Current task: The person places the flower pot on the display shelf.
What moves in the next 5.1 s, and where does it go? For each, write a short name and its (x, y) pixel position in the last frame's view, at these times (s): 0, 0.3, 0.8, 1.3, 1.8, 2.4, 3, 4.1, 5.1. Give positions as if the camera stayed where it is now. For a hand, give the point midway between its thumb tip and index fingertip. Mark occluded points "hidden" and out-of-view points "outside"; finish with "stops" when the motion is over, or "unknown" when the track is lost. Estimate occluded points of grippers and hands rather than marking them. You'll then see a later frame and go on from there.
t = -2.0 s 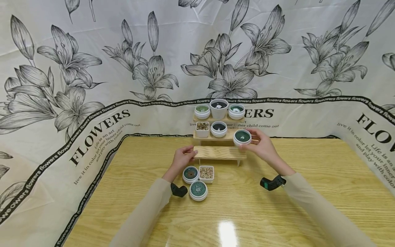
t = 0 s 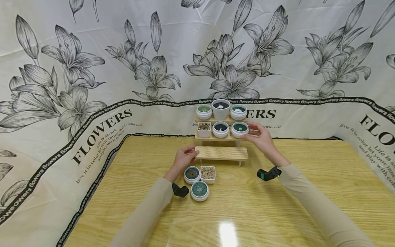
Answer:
right hand: (250, 129) (250, 129) (253, 134) (248, 146) (239, 159) (229, 168) (222, 173) (216, 174) (219, 167)

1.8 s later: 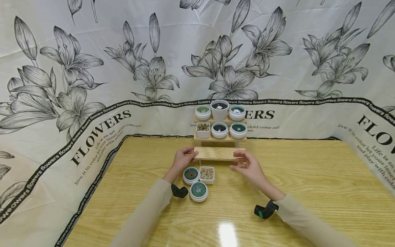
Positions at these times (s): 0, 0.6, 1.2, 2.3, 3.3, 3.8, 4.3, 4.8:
square white pot with light pebbles: (207, 175) (207, 175) (207, 175) (207, 175) (210, 168) (210, 156) (206, 150) (205, 150)
right hand: (237, 160) (227, 169) (221, 173) (215, 174) (218, 168) (218, 155) (215, 149) (214, 148)

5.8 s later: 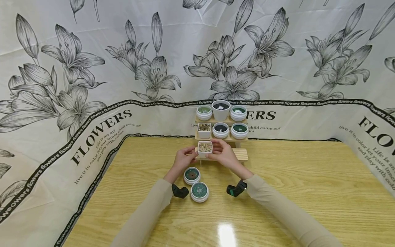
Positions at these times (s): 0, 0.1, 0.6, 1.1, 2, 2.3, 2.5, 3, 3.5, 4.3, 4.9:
round white pot with teal top and pale center: (199, 192) (199, 192) (199, 192) (199, 192) (199, 192) (199, 192) (199, 192) (199, 192) (200, 192) (201, 193) (209, 188)
right hand: (214, 147) (215, 147) (218, 147) (219, 155) (214, 180) (211, 186) (210, 188) (208, 191) (205, 191) (206, 191) (214, 188)

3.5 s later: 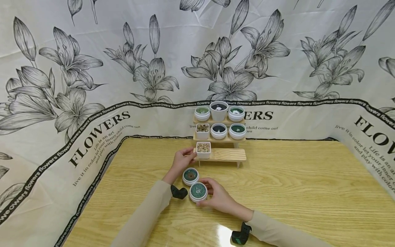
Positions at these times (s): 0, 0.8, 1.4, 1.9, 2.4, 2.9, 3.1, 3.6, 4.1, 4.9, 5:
round white pot with teal top and pale center: (198, 192) (199, 193) (208, 189) (215, 180) (221, 170) (224, 160) (224, 157) (221, 152) stops
right hand: (204, 191) (205, 192) (212, 188) (220, 180) (226, 170) (230, 160) (230, 156) (227, 152) stops

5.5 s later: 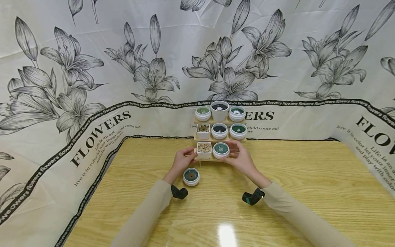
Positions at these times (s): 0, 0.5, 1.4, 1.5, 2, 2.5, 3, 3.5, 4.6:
round white pot with blue top and brown center: (191, 177) (191, 177) (191, 177) (191, 177) (191, 177) (191, 177) (191, 177) (191, 177) (200, 179)
right hand: (229, 150) (231, 152) (221, 170) (217, 173) (209, 175) (202, 175) (198, 175) (197, 176) (206, 179)

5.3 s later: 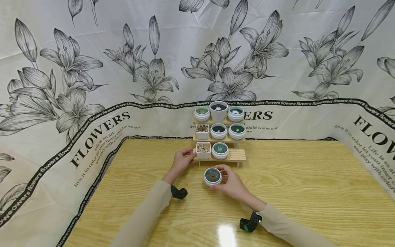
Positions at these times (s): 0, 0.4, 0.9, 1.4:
round white pot with blue top and brown center: (213, 177) (225, 173) (236, 166) (242, 157)
right hand: (218, 177) (230, 173) (242, 165) (247, 156)

